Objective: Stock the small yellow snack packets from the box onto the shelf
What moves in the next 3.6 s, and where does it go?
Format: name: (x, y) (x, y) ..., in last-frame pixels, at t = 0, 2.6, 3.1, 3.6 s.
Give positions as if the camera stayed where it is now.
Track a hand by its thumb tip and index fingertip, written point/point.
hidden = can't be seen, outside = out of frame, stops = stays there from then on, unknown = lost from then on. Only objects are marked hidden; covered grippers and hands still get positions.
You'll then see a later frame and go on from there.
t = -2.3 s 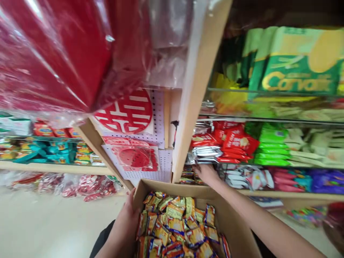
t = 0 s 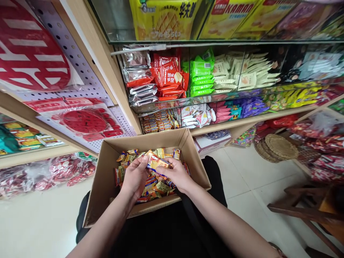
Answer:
left hand: (151, 156)/(150, 159) (112, 160)/(106, 158) stops

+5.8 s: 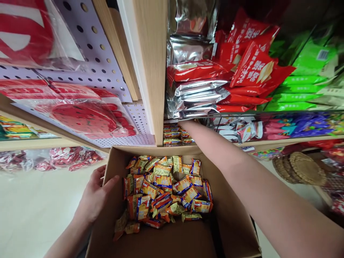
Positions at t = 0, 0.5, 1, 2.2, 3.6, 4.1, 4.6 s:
open cardboard box of snack packets: (169, 204) (167, 206) hidden outside (170, 207) (162, 195) (165, 205)
small stack of yellow snack packets: hidden hidden (175, 164) (174, 229) hidden hidden hidden

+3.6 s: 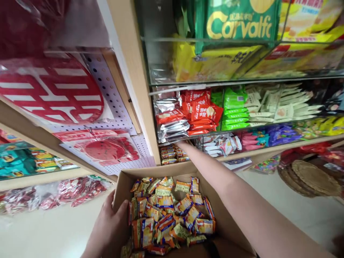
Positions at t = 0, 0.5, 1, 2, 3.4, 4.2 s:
open cardboard box of snack packets: (172, 219) (164, 207) (167, 214) (174, 236) stops
small stack of yellow snack packets: hidden hidden hidden (167, 208) (173, 212) (170, 206)
left hand: (127, 198)/(119, 190) (124, 199)/(118, 190) (124, 199)/(120, 189) (159, 199)/(161, 196) (171, 199)/(183, 201) (172, 206)/(166, 186)

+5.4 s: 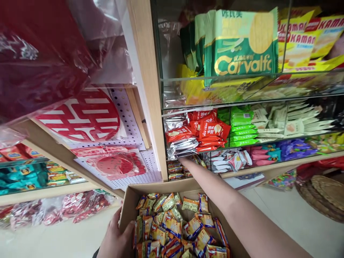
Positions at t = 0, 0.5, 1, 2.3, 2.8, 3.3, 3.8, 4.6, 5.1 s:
open cardboard box of snack packets: (175, 231) (178, 239) (177, 246) (185, 254) (185, 254) (185, 254) (185, 254) (180, 240) (181, 241)
small stack of yellow snack packets: hidden hidden hidden (181, 236) (187, 237) (188, 235) (197, 230) hidden hidden
left hand: (131, 220)/(127, 208) (133, 219)/(127, 209) (134, 224)/(130, 211) (174, 223)/(175, 216) (178, 232)/(178, 228) (173, 221)/(176, 223) (162, 225)/(163, 213) (136, 214)/(122, 201) (136, 214)/(122, 200)

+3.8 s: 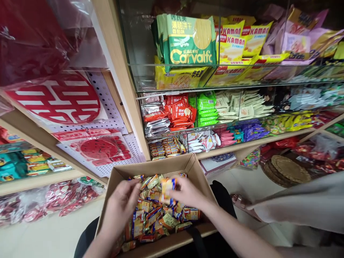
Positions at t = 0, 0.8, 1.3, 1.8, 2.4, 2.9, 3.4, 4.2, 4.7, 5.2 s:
small stack of yellow snack packets: hidden hidden hidden hidden (153, 193) (160, 197) (164, 173) hidden hidden hidden
left hand: (140, 187)/(141, 181) (120, 189)/(107, 181) (120, 190)/(107, 181) (121, 191)/(108, 181) (137, 192)/(134, 180) (150, 187)/(153, 195) (134, 185)/(132, 178) (120, 189)/(108, 182) (120, 190)/(110, 183) (122, 190)/(112, 182)

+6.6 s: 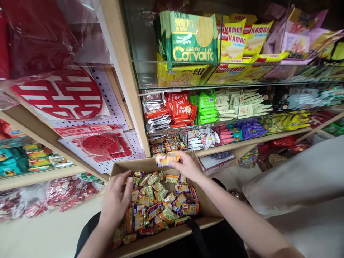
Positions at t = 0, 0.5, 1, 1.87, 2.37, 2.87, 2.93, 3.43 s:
open cardboard box of snack packets: (160, 203) (159, 201) (158, 198) (156, 199) (157, 198) stops
small stack of yellow snack packets: hidden hidden hidden hidden hidden (158, 187) (157, 188) (170, 162)
left hand: (132, 181)/(132, 176) (122, 185)/(112, 174) (122, 186)/(119, 184) (122, 190)/(121, 186) (123, 185)/(121, 174) (148, 180)/(155, 181) (146, 180)/(154, 182) (130, 179)/(129, 173)
right hand: (170, 163)/(170, 156) (161, 144)/(158, 138) unknown

